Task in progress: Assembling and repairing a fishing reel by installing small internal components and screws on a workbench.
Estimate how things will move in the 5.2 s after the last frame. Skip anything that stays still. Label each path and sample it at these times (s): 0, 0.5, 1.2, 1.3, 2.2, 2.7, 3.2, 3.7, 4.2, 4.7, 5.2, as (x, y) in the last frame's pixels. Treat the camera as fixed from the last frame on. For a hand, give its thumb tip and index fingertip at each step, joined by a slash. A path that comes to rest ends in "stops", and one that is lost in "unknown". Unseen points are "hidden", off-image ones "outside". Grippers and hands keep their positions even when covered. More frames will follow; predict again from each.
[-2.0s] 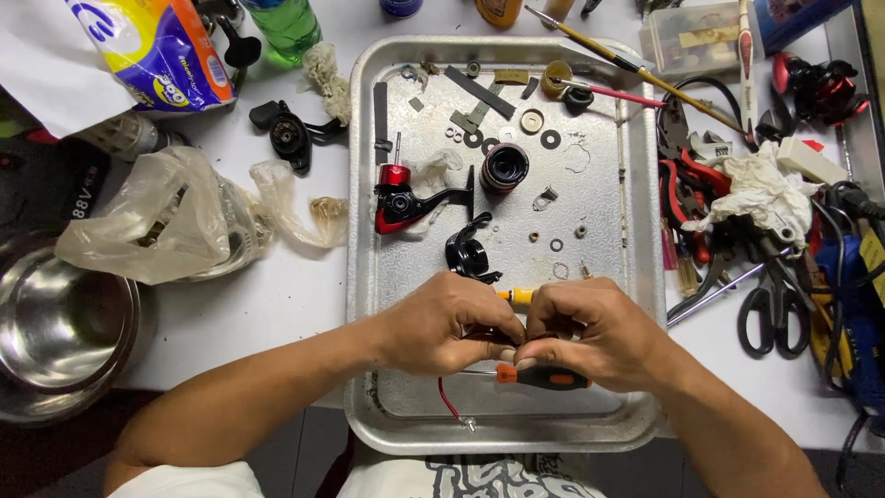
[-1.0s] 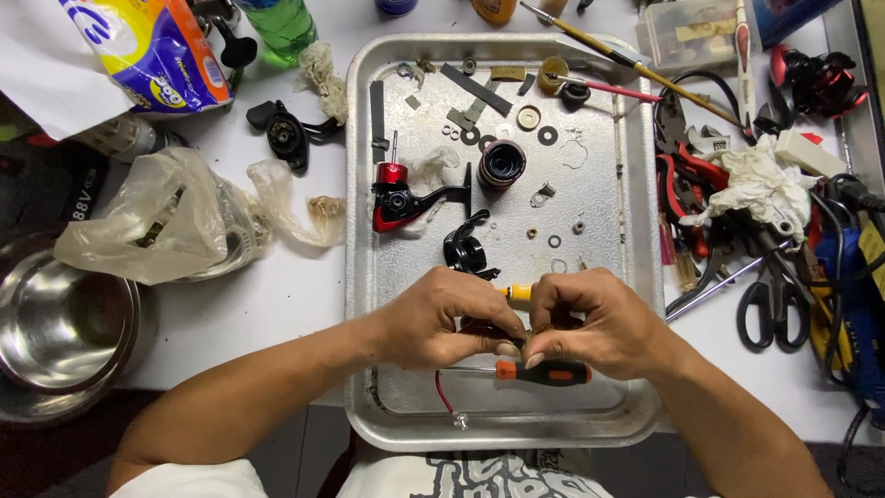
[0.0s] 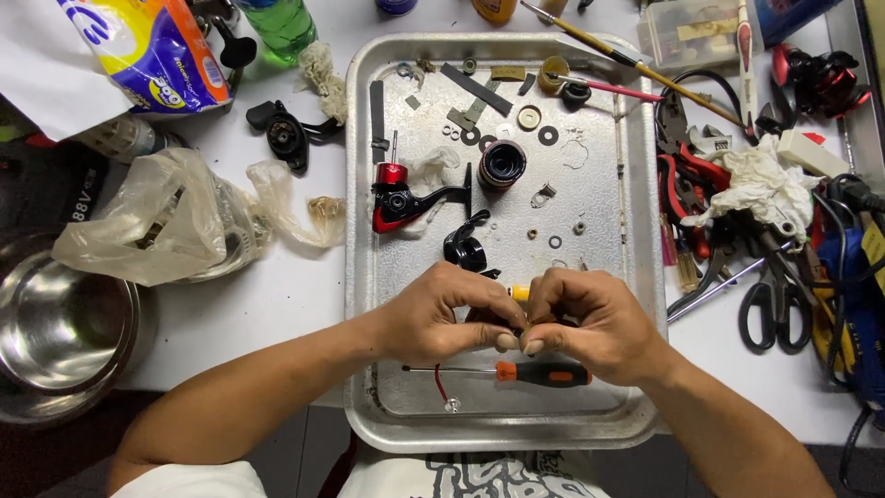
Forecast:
red bail wire with black arm: (484, 336) (483, 333) (487, 317) (488, 316) (485, 326) (485, 329) (482, 329) (484, 332) (486, 329) (466, 309) (485, 292)
left hand: (519, 335)/(529, 330) (516, 328)/(527, 324) (514, 319)/(524, 314) (514, 319)/(522, 310) (517, 321)/(527, 313) (512, 323)/(527, 319) (516, 328)/(528, 321) (515, 331)/(526, 329) (517, 330)/(528, 325) (499, 305)/(511, 301) (496, 297)/(509, 287)
right hand: (518, 343)/(537, 337) (520, 336)/(546, 332) (537, 311)/(555, 321) (532, 316)/(549, 324) (520, 322)/(542, 325) (519, 326)/(541, 329) (519, 324)/(541, 330) (517, 325)/(541, 330) (557, 288)/(568, 302) (542, 369)/(549, 350) (587, 348)/(586, 328)

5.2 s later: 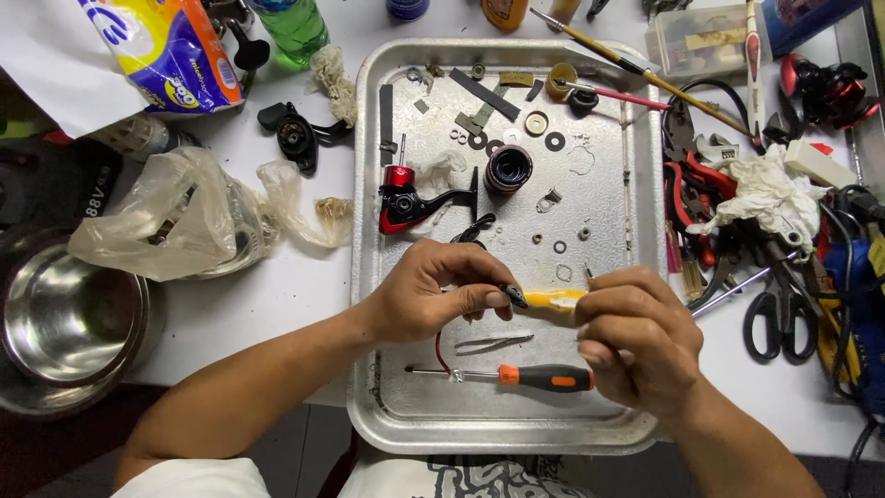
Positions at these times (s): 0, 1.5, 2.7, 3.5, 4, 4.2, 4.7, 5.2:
red bail wire with black arm: (491, 295) (516, 310) (513, 293) (526, 315) (522, 308) stops
left hand: (502, 299)/(515, 290) (518, 329)/(526, 315) (499, 279)/(507, 289) (510, 313)/(512, 315) (501, 303)/(503, 308) (498, 300)/(498, 306) (507, 315)/(500, 316) (512, 314)/(505, 317)
right hand: (591, 351)/(591, 332) (536, 304)/(536, 285) (569, 267)/(555, 248) (541, 320)/(533, 279) (582, 277)/(559, 257) (579, 275)/(561, 245) (588, 281)/(576, 272) (560, 307)/(557, 297)

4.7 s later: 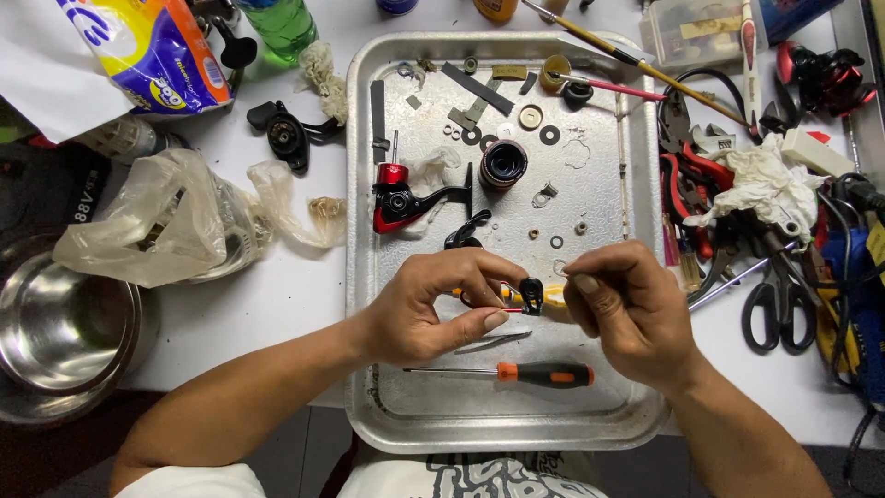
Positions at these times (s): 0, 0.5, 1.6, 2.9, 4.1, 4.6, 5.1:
left hand: (503, 314)/(495, 314) (508, 312)/(501, 316) (513, 314)/(498, 322) (518, 324)/(525, 293) (524, 329)/(535, 293) stops
right hand: (585, 277)/(572, 268) (557, 304)/(553, 293) (540, 309)/(539, 319) (536, 311)/(531, 328) (542, 314)/(543, 328) (538, 315)/(544, 337) (538, 313)/(545, 337)

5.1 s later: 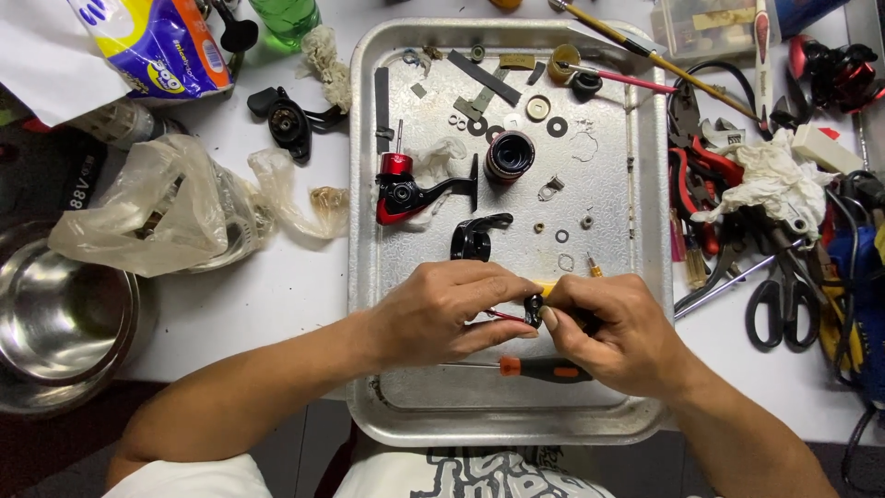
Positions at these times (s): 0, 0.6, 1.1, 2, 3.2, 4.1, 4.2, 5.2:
red bail wire with black arm: (516, 315) (518, 318) (518, 319) (494, 277) (502, 287) (514, 304) stops
left hand: (532, 328)/(543, 292) (538, 329)/(550, 291) (534, 331)/(548, 294) (509, 288)/(517, 242) (514, 310)/(521, 258) (529, 324)/(533, 274) (529, 326)/(533, 276) (527, 326)/(530, 283)
right hand: (546, 308)/(551, 332) (563, 294)/(559, 317) (552, 302)/(550, 325) (519, 334)/(526, 335) (605, 274)/(604, 264) (533, 312)/(551, 290) (533, 308)/(549, 286) (531, 308)/(546, 282)

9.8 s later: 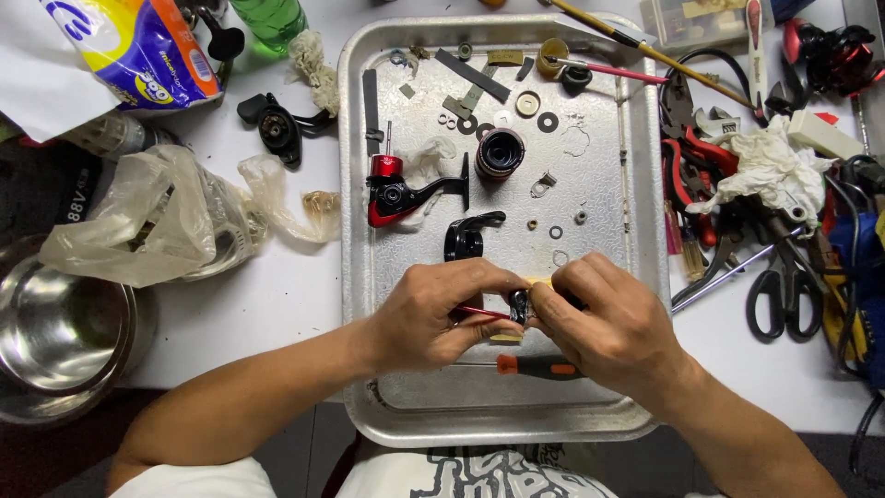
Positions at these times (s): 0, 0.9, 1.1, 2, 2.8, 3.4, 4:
right hand: (525, 302)/(522, 289) (525, 302)/(523, 286) (524, 299)/(522, 286) (529, 293)/(531, 286) (524, 312)/(532, 287) (520, 327)/(544, 305) (512, 327)/(554, 315)

